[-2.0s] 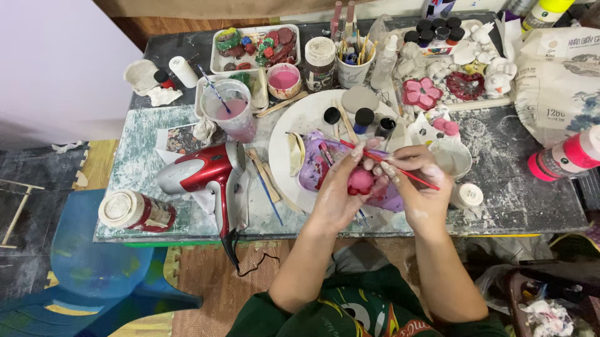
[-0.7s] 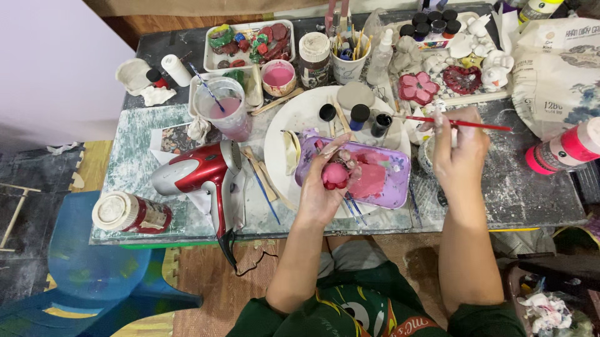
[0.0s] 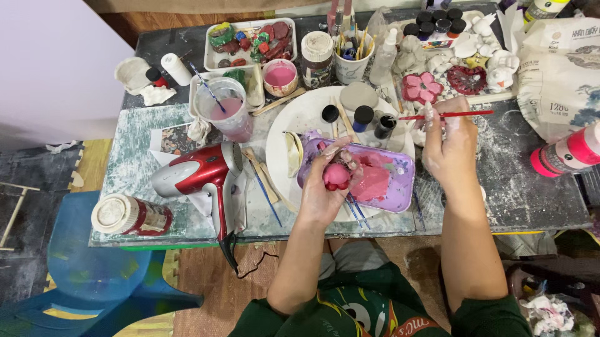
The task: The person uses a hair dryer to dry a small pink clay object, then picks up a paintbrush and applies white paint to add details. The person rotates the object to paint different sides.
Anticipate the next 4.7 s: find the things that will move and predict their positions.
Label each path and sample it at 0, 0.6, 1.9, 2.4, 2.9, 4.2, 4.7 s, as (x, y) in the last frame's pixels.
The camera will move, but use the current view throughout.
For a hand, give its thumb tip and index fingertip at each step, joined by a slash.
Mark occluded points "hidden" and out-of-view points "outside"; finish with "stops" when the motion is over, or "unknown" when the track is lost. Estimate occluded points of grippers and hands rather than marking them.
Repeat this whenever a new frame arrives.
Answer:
thin red paintbrush: (441, 115) (467, 114) (451, 193) (453, 189) (464, 178) (473, 121) (466, 120)
right hand: (430, 111)/(429, 116) (462, 105)/(454, 115) (441, 188)/(445, 186) (441, 182)/(445, 180) (456, 170)/(462, 176) (472, 112)/(466, 119) (468, 111)/(462, 121)

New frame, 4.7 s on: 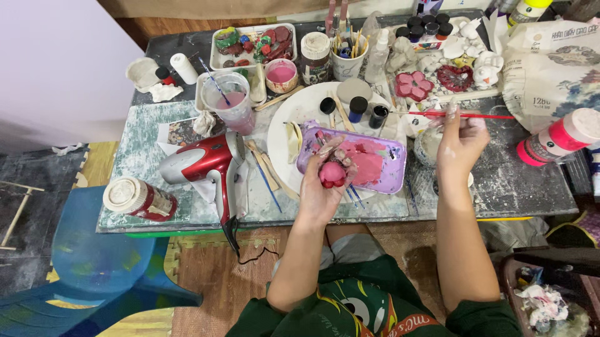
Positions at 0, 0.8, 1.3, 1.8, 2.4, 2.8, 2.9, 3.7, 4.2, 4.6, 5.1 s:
small pink clay figure: (332, 173) (337, 194) (357, 231) (356, 235) (356, 244) (356, 246) (357, 245) (356, 244) (355, 243) (356, 240) (354, 236)
thin red paintbrush: (450, 114) (492, 194) (498, 284) (493, 307) (485, 315) (488, 321) (488, 321) (487, 317) (484, 315) (481, 322) (485, 312)
left hand: (322, 152)/(338, 139) (327, 170)/(345, 155) (353, 202)/(375, 183) (352, 207)/(370, 186) (352, 217)/(373, 193) (354, 220)/(374, 194) (355, 221)/(374, 195) (353, 222)/(373, 195) (353, 220)/(372, 195) (351, 217)/(370, 192) (352, 211)/(370, 190)
right hand: (452, 106)/(447, 115) (491, 185)/(484, 195) (466, 272)/(476, 269) (452, 281)/(469, 276) (442, 290)/(455, 282) (441, 289)/(454, 281) (439, 289)/(449, 281) (434, 282)/(441, 277) (432, 279)/(449, 277) (425, 286)/(432, 281) (433, 278)/(445, 274)

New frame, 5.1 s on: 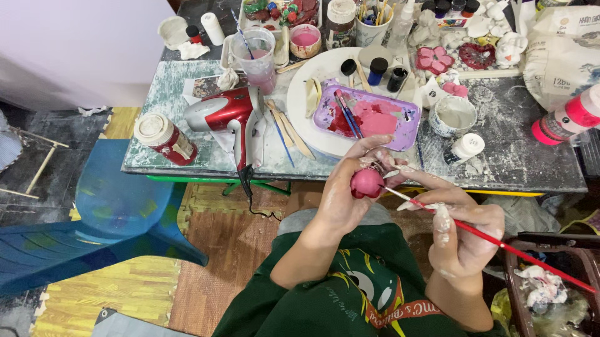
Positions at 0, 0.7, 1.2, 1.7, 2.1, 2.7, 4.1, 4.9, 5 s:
thin red paintbrush: (487, 239) (482, 236) (480, 236) (478, 236) (475, 237) (479, 237) (476, 237) stops
right hand: (440, 211)/(452, 207) (435, 208)/(449, 206) (433, 208)/(446, 206) (431, 209)/(439, 205) (429, 210)/(440, 208) (431, 209)/(438, 207) (427, 213)/(436, 210) (429, 209)/(441, 206) (429, 209)/(441, 206)

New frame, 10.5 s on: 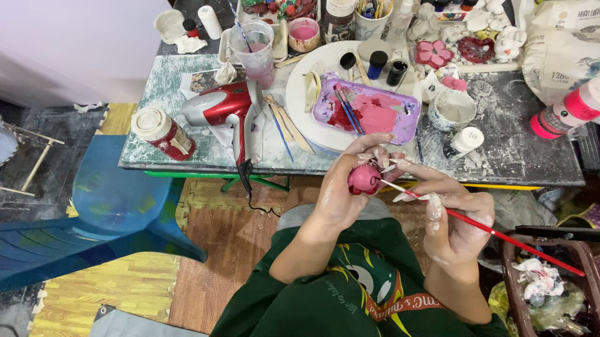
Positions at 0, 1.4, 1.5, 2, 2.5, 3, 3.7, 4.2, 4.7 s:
right hand: (432, 200)/(434, 197) (431, 200)/(434, 200) (431, 200)/(441, 196) (430, 200)/(424, 200) (426, 201)/(417, 205) (429, 201)/(440, 197) (431, 200)/(441, 196) (429, 202)/(435, 199) (430, 200)/(444, 195)

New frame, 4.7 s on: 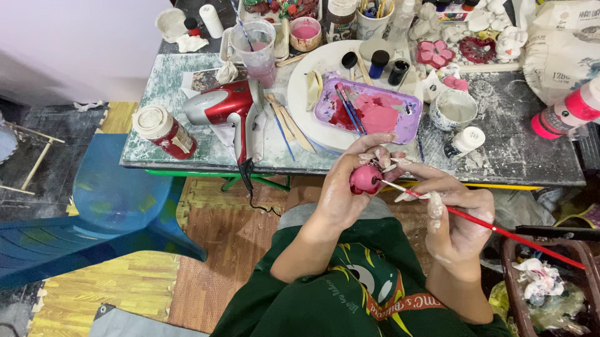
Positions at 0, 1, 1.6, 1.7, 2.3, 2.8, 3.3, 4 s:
thin red paintbrush: (480, 223) (481, 221) (480, 221) (482, 221) (480, 222) (482, 221) (485, 221) (504, 208)
right hand: (433, 200)/(447, 195) (432, 198)/(446, 193) (431, 200)/(438, 197) (432, 200)/(441, 195) (432, 199)/(446, 194) (434, 200)/(446, 196) (436, 200)/(448, 196) (473, 193)/(477, 195)

